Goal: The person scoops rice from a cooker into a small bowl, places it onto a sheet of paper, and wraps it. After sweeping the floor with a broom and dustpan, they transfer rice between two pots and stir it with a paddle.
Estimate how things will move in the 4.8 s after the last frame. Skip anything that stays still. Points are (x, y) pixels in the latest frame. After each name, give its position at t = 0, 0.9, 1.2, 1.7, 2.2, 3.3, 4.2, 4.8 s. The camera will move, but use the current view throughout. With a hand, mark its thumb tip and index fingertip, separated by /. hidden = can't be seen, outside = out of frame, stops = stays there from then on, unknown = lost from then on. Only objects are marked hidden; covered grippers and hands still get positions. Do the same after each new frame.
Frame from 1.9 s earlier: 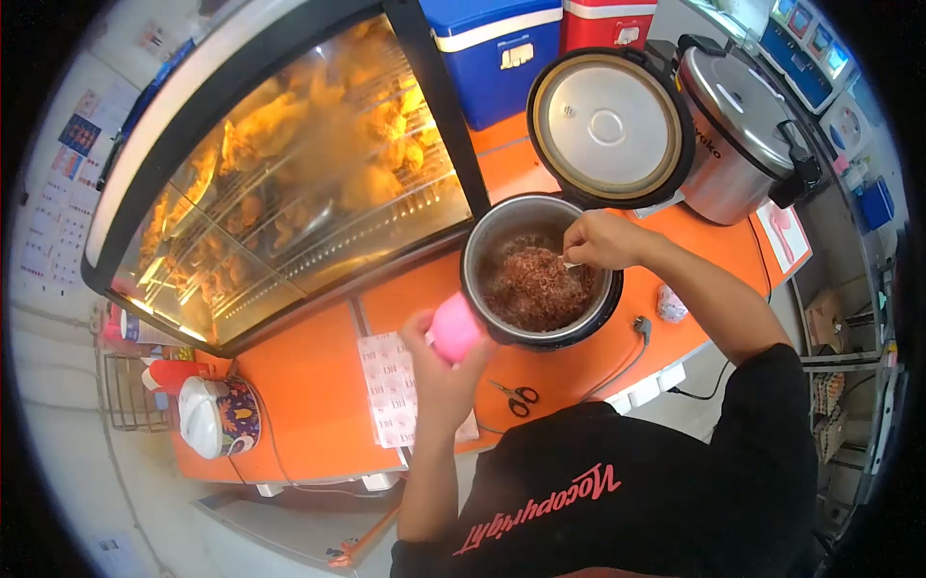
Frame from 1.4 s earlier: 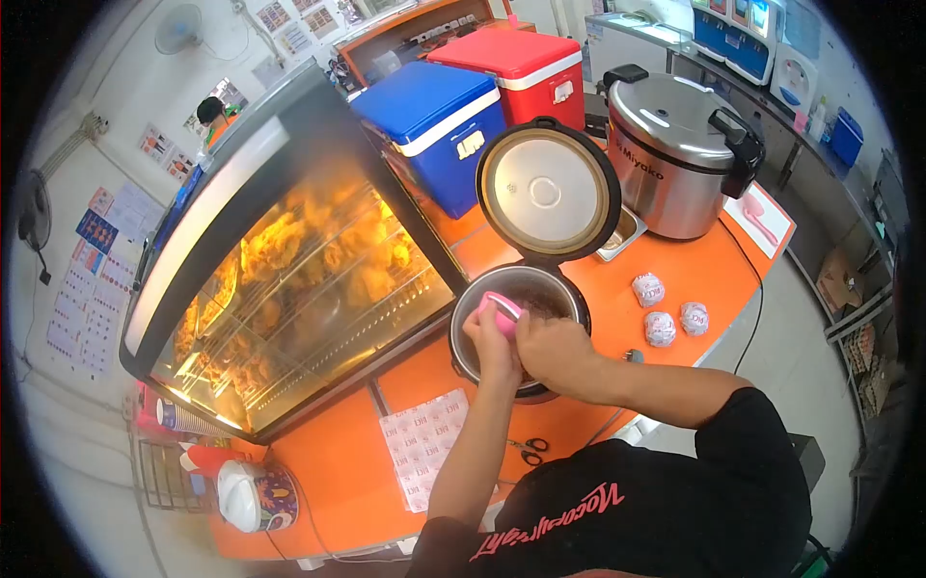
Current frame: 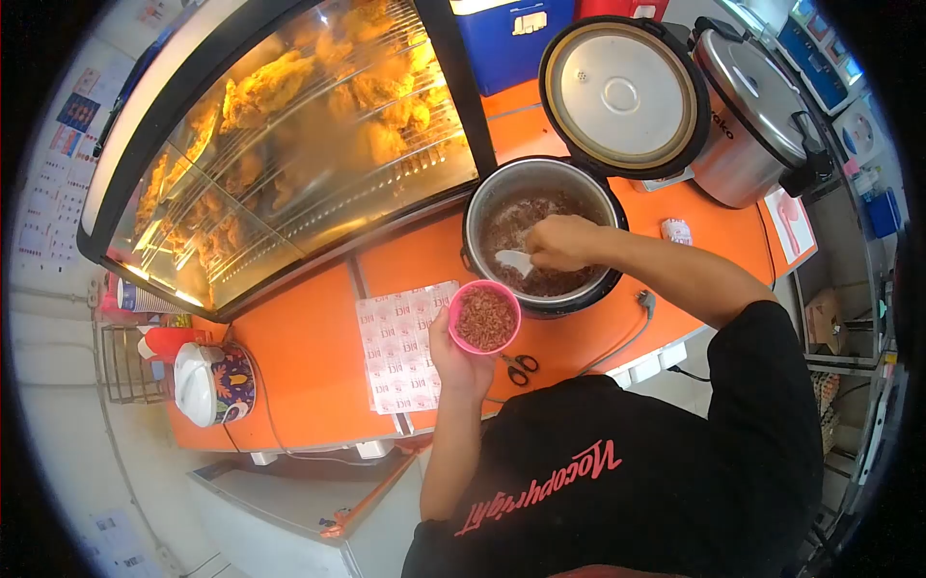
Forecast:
small pink bowl: (483, 318) (537, 215) (543, 222) (465, 267) (481, 313) (539, 220) (556, 207) (554, 203)
white rice paddle: (518, 262) (537, 204) (551, 194) (573, 215) (558, 255) (543, 210) stops
left hand: (437, 312)/(468, 291) (500, 200)/(515, 191) (507, 217)/(519, 191) (421, 276)/(445, 243) (439, 323)/(458, 292) (535, 203)/(519, 197) (531, 198)/(523, 169) (529, 197)/(525, 169)
right hand: (543, 260)/(545, 255) (587, 253)/(581, 219) (621, 234)/(606, 208) (607, 205)/(612, 198) (584, 251)/(583, 241) (586, 264)/(583, 237) (599, 236)/(583, 218) (595, 234)/(577, 220)

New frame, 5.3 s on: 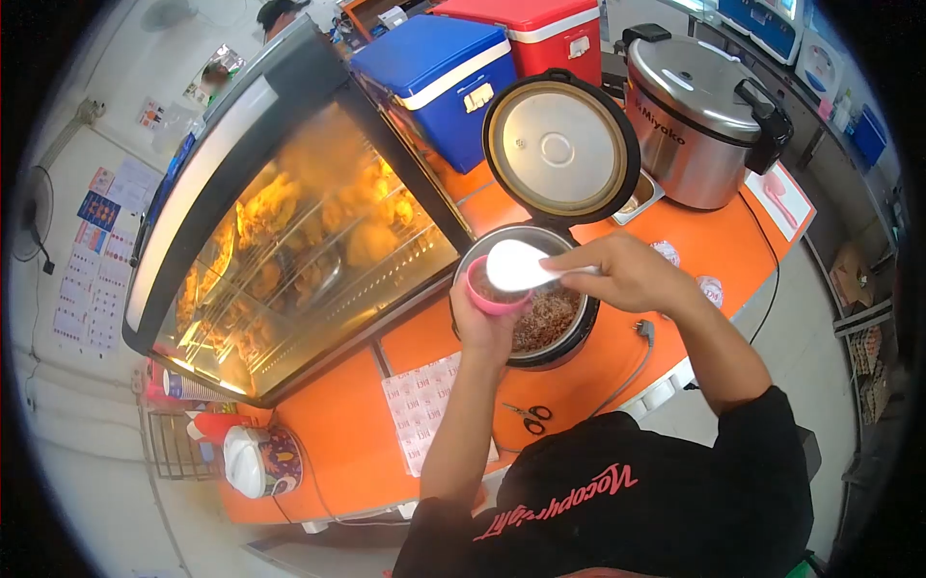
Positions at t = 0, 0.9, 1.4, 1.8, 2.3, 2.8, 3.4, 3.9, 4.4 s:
small pink bowl: (496, 288) (491, 313) (446, 382) (480, 441) (432, 415) (427, 411) (551, 388) stops
white rice paddle: (530, 269) (502, 306) (555, 272) stops
left hand: (466, 273)/(496, 255) (453, 324)/(469, 292) (407, 398)/(433, 365) (448, 448)/(467, 430) (443, 479)/(436, 460) (441, 476)/(437, 465) (430, 468)/(429, 464) (421, 458)/(420, 453) (413, 456)/(413, 448)
right hand: (568, 277)/(549, 260) (526, 330)/(512, 313) (538, 286)/(536, 250) (481, 423)/(462, 443) (427, 437)/(417, 410) (419, 434)/(417, 404) (464, 463)/(461, 450) (463, 451)/(467, 447) (478, 443)/(473, 435)

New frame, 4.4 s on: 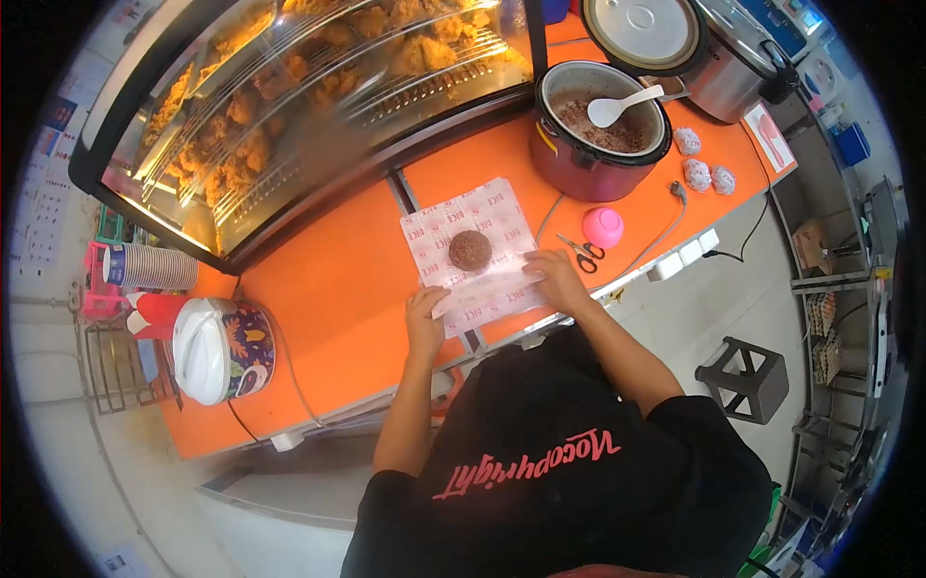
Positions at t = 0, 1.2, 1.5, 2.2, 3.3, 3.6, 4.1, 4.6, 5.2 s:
printed rice wrapping paper: (470, 253) (470, 248) (468, 250) (464, 251) (478, 275) (482, 282) (477, 269) (496, 258) (726, 174)
left hand: (445, 305)/(448, 292) (459, 290)/(455, 274) (478, 302)/(483, 280) (481, 301)/(485, 280) (448, 281)/(444, 272) (477, 312)/(468, 298) (472, 282)/(453, 273) (496, 247)/(487, 245) (567, 237)/(550, 227)
right hand: (533, 280)/(528, 269) (522, 246)/(534, 254) (498, 221)/(494, 208) (489, 234)/(486, 234) (506, 259)/(507, 249) (513, 284)/(507, 273) (485, 254)/(490, 248) (504, 262)/(513, 241) (730, 168)/(726, 172)

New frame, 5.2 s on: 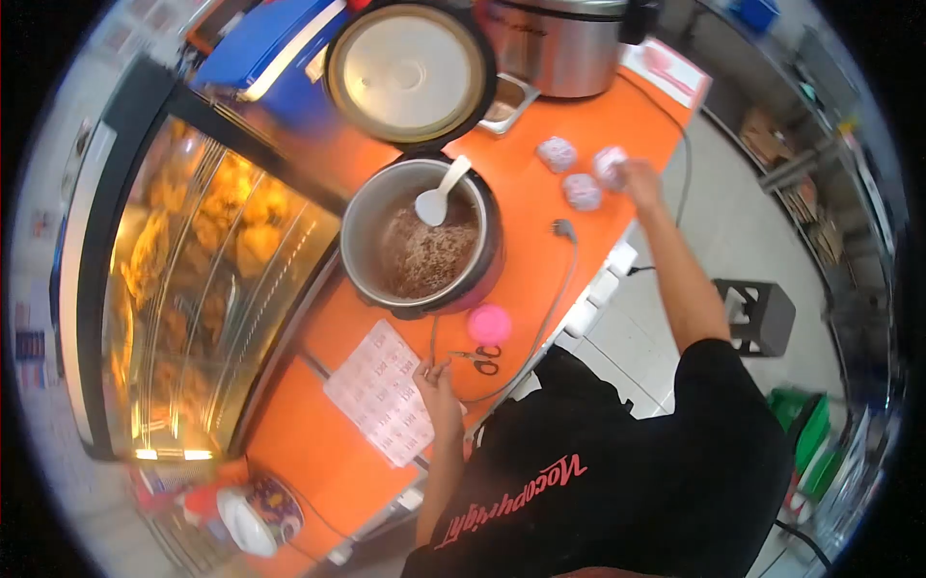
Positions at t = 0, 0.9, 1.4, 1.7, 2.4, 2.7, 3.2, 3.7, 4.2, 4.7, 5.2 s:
printed rice wrapping paper: (615, 172) (640, 116) stops
metal inner pot of red rice: (415, 234) (415, 234) (408, 233) (407, 233) (389, 209) (398, 251) (384, 344) (358, 460) stops
left hand: (444, 368)/(430, 359) (385, 338)/(384, 337) (369, 301)/(369, 301) (371, 298)/(369, 299) (331, 301)/(322, 300) (360, 305)/(355, 305) (361, 393)/(362, 395) (475, 459)/(481, 457) (520, 489)/(525, 483) (617, 433)/(619, 430) (648, 459)/(652, 454)
right hand: (616, 165)/(614, 170) (477, 154)/(479, 144) (469, 183)/(480, 182) (469, 181)/(479, 182) (454, 116)/(442, 114) (428, 171)/(440, 170) (400, 296)/(414, 296) (411, 274)/(419, 268) (384, 323)/(394, 321) (433, 353)/(441, 350) (562, 405)/(545, 394)

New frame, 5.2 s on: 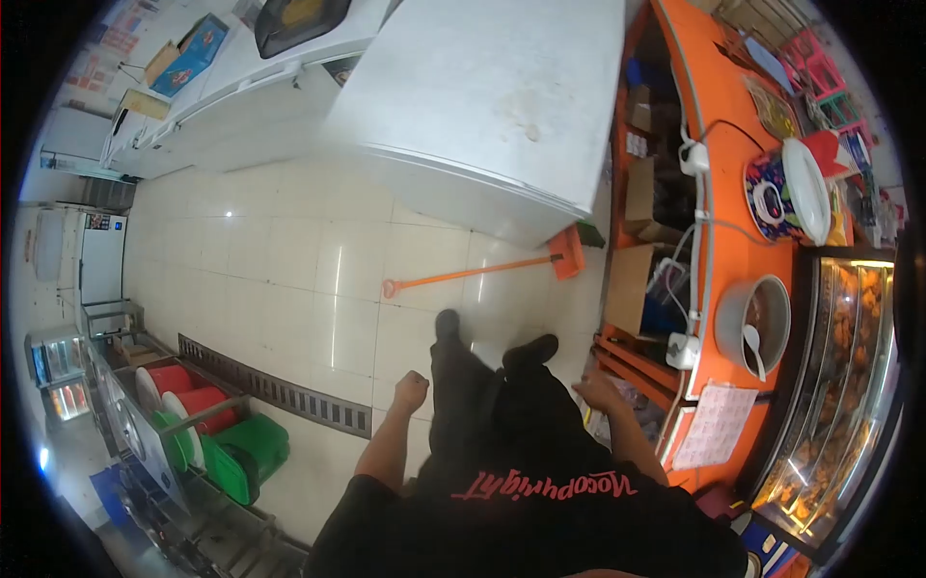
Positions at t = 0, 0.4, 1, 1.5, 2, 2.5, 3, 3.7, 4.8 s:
orange long-handled dustpan: (509, 267) (509, 267) (522, 261) (534, 222) (564, 116) (571, 37) (578, 14) (579, 37) (634, 34)
left hand: (427, 379)/(421, 381) (430, 281)/(429, 278) (452, 298)/(452, 290) (487, 222)/(497, 231) (565, 117)/(567, 123) outside outside (578, 6)/(579, 2) (651, 127)/(650, 133)
right hand: (571, 385)/(583, 377) (530, 368)/(574, 338) (502, 329)/(551, 305) (544, 304)/(557, 312) (553, 369)/(551, 374) (569, 339)/(560, 347) (556, 307)/(549, 316) (566, 291)/(558, 298) (753, 262)/(752, 290)

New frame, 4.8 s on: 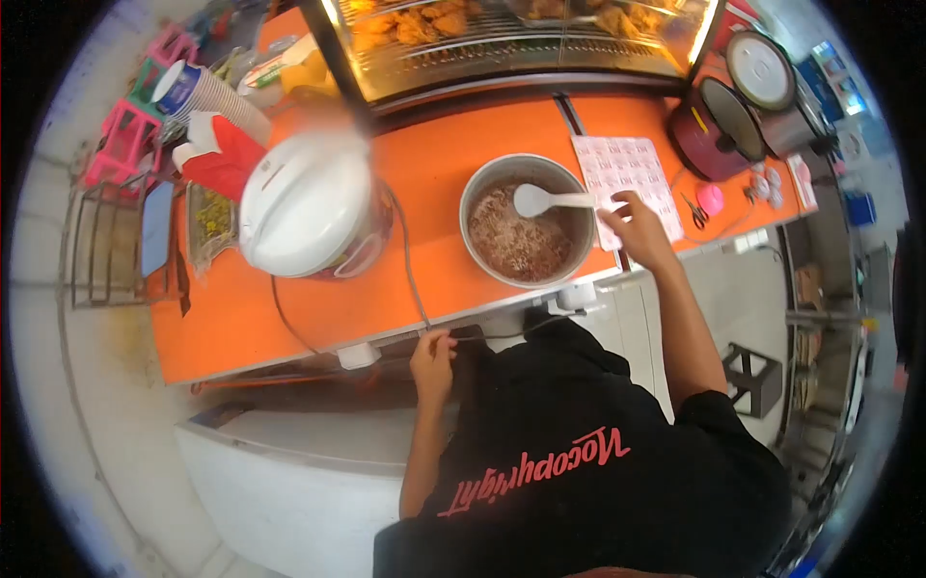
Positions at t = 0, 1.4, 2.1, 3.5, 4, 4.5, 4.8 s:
white rice paddle: (548, 199) (553, 223) (567, 231) (495, 256) (505, 259) (515, 268) (501, 223)
white lid of patterned rice cooker: (304, 202) (335, 182) (347, 79) (338, 76) stops
left hand: (443, 336)/(445, 332) (286, 192)/(271, 161) (345, 16)/(335, 15) (494, 268)/(464, 237) (489, 264)/(459, 236) (491, 267)/(467, 246) (493, 267)/(481, 244)
right hand: (606, 213)/(617, 202) (582, 214)/(592, 220) (600, 235)/(608, 238) (532, 242)/(535, 242) (532, 246)/(540, 245) (544, 244)/(538, 246) (534, 221)/(536, 218)

